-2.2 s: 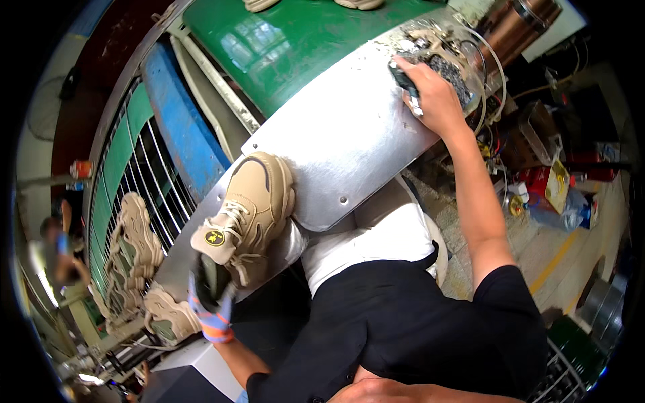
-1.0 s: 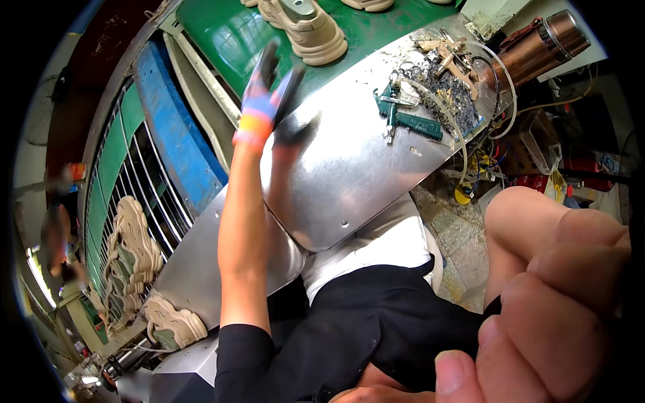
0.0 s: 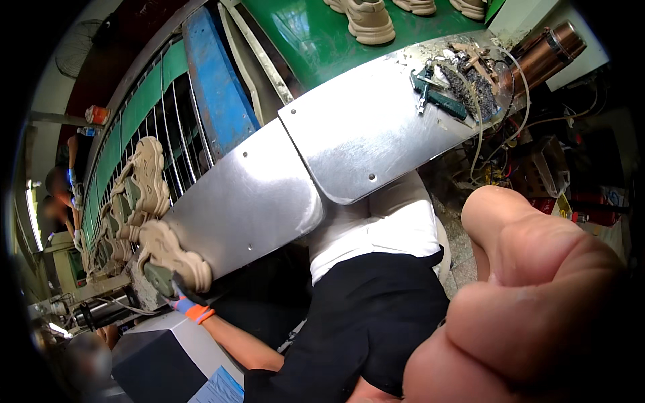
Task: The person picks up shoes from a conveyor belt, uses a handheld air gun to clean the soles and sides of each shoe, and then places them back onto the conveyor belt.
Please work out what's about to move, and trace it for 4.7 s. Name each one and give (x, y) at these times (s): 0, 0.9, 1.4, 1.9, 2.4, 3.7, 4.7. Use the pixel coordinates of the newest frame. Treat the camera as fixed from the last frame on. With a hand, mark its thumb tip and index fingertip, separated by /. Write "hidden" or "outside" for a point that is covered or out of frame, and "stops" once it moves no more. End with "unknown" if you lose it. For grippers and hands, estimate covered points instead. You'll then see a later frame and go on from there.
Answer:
dark green air gun: (435, 96) (435, 96) (435, 96) (428, 94) (402, 117) (336, 175) (310, 186)
beige sneaker on green last: (185, 249) (260, 180) (287, 171) (277, 172) (226, 129) (234, 151) (253, 219)
right hand: (394, 361)/(351, 398) (463, 391)/outside (380, 343)/(336, 367) (439, 108)/(436, 80) (402, 137)/(389, 101) (334, 187)/(317, 160) (305, 196)/(302, 171)

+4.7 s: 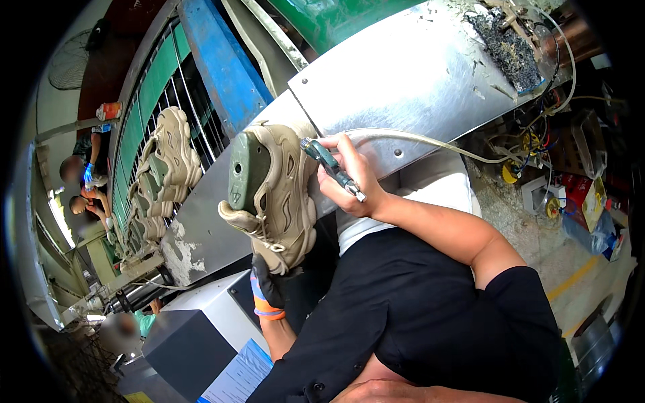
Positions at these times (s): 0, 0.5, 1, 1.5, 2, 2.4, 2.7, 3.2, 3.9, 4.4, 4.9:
dark green air gun: (329, 164) (350, 177) (417, 177) (444, 188) (425, 133) (436, 81) (503, 77) (500, 81) (503, 91) (499, 85) (499, 76)
beige sneaker on green last: (272, 196) (282, 174) (304, 164) (314, 164) (305, 155) (303, 122) outside outside outside stops
beige sneaker on green last: (176, 148) (176, 148) (176, 148) (176, 148) (176, 148) (176, 148) (176, 148) (176, 148) (182, 137) (244, 148) (255, 173)
left hand: (253, 256)/(269, 237) (289, 228)/(335, 221) (338, 202)/(384, 204) (371, 164)/(433, 173) (303, 251)/(291, 198) (281, 200)/(246, 185) outside outside (166, 133)/(160, 128) (263, 192)/(260, 174) (334, 144)/(336, 106)
right hand: (322, 177)/(318, 148) (344, 188)/(333, 164) (414, 192)/(397, 160) (437, 202)/(434, 171) (412, 139)/(407, 114) (423, 96)/(417, 71) (495, 87)/(491, 63) (498, 100)/(505, 82) (494, 78)/(498, 57) (491, 75)/(493, 53) (492, 67)/(495, 47)

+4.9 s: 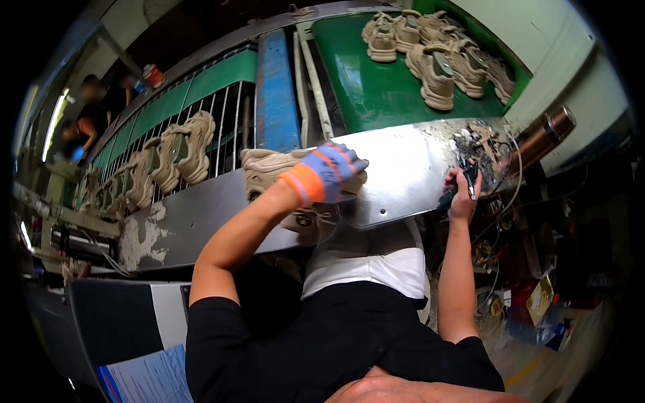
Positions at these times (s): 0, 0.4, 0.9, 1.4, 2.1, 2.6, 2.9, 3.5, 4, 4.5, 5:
dark green air gun: (465, 179) (459, 194) (360, 139) (370, 185) (359, 209) (328, 207) (333, 211) (369, 223) (411, 221) (393, 217) (474, 189)
beige sneaker on green last: (292, 181) (300, 173) (317, 154) (305, 146) (271, 174) (254, 220) (277, 220) (301, 193) (320, 191) (316, 184) (319, 184)
left hand: (347, 191)/(360, 166) (269, 154)/(245, 100) (310, 128)/(298, 78) (272, 104)/(273, 73) (215, 143)/(225, 133) (215, 250)/(225, 242) (255, 260)/(272, 260) (295, 229)/(322, 237) (351, 209)/(382, 232) (361, 182)/(392, 210) (263, 204)/(251, 164)
right hand: (462, 172)/(468, 161) (456, 186)/(456, 176) (351, 156)/(349, 112) (359, 191)/(360, 166) (350, 214)/(347, 198) (319, 209)/(327, 190) (323, 213)/(330, 195) (359, 225)/(353, 213) (401, 223)/(395, 210) (383, 220)/(387, 206) (472, 179)/(476, 173)

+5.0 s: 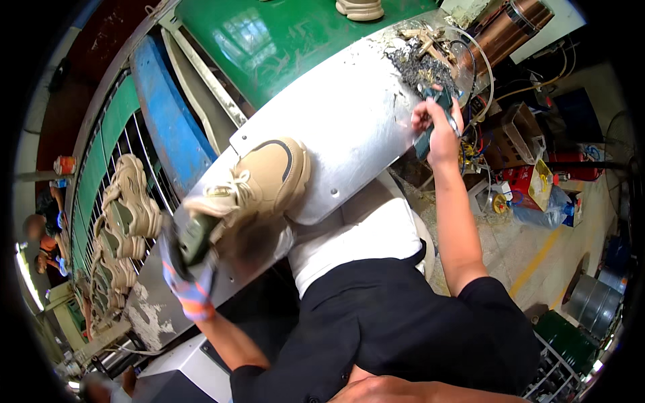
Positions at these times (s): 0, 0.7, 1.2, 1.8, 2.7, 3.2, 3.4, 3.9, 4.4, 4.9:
dark green air gun: (437, 111) (429, 107) (444, 108) (434, 99) (435, 101) (381, 164) (315, 217) (293, 190) (309, 220) (290, 211)
beige sneaker on green last: (247, 196) (284, 13) hidden hidden hidden hidden hidden hidden hidden hidden
beige sneaker on green last: (135, 196) (135, 196) (135, 196) (130, 182) (221, 219) (213, 241) (207, 234) (197, 210) (196, 213) (201, 232)
left hand: (206, 253)/(169, 224) outside (199, 83)/(177, 61) (123, 190)/(116, 185) (232, 206)/(184, 165) (185, 238)/(121, 173) (183, 226)/(121, 162) (138, 190)/(120, 141) (111, 207)/(117, 172) (151, 269)/(153, 243)
right hand: (430, 100)/(432, 89) (422, 103)/(426, 86) (437, 103)/(441, 82) (428, 97)/(434, 80) (428, 96)/(434, 79) (374, 174)/(361, 141) (305, 243)/(272, 184) (282, 205)/(267, 169) (305, 232)/(291, 210) (284, 224)/(276, 202)

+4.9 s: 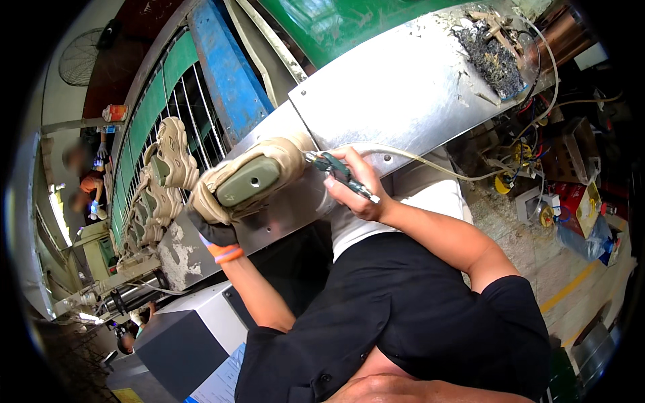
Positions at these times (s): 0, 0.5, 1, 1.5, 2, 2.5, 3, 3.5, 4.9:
dark green air gun: (338, 171) (326, 186) (337, 187) (380, 201) (345, 145) (378, 149) (388, 164) (390, 181) (484, 95)
beige sneaker on green last: (247, 181) (271, 205) (276, 178) (281, 165) (280, 164) (278, 164) (279, 166) (282, 163) outside
left hand: (189, 210)/(197, 187) (257, 265)/(275, 251) (272, 235)/(306, 221) (297, 212)/(345, 205) (307, 207)/(354, 203) (306, 207)/(353, 201) (317, 191)/(371, 186) (335, 151)/(385, 151) outside
right hand: (330, 183)/(324, 160) (319, 196)/(316, 168) (327, 198)/(323, 176) (369, 215)/(363, 197) (341, 159)/(332, 124) (369, 167)/(352, 146) (378, 178)/(362, 159) (382, 193)/(382, 163) (473, 88)/(475, 68)

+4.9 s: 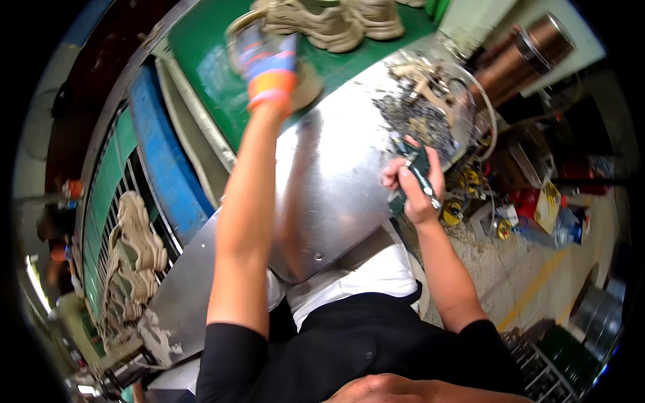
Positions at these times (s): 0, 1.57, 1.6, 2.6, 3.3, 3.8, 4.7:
dark green air gun: (416, 171) (420, 162) (420, 162) (330, 270) (271, 265) (291, 275) (264, 279)
beige sneaker on green last: (141, 232) (223, 276) (224, 277) (193, 334) (181, 295) (191, 275) (228, 293)
left hand: (294, 36)/(263, 22) (258, 305)/(248, 277) (264, 299)/(256, 268) (180, 323)/(129, 262) (142, 264)/(119, 219) (129, 260)/(126, 228) (233, 344)/(249, 328)
right hand: (405, 168)/(407, 141) (415, 160)/(419, 135) (414, 159)/(418, 135) (320, 286)/(310, 249) (263, 275)/(244, 249) (284, 286)/(270, 264) (260, 290)/(254, 266)

